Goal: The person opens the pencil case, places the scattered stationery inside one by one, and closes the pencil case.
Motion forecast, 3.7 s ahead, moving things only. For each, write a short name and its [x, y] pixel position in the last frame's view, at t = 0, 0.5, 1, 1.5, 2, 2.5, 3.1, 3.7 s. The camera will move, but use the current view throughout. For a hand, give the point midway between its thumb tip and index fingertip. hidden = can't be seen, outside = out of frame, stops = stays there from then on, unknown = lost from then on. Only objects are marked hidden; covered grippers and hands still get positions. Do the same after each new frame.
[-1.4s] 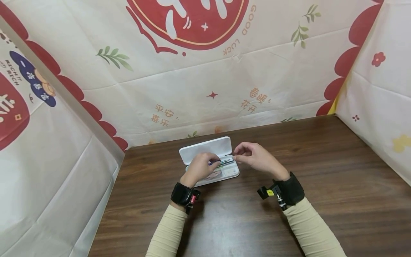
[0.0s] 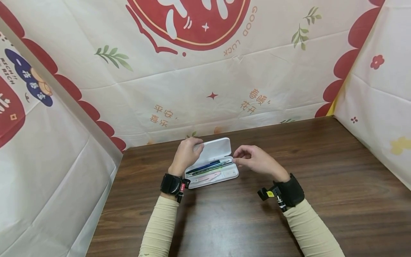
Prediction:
left hand: [210, 144] [211, 149] [213, 157] [215, 165] [217, 173] stops

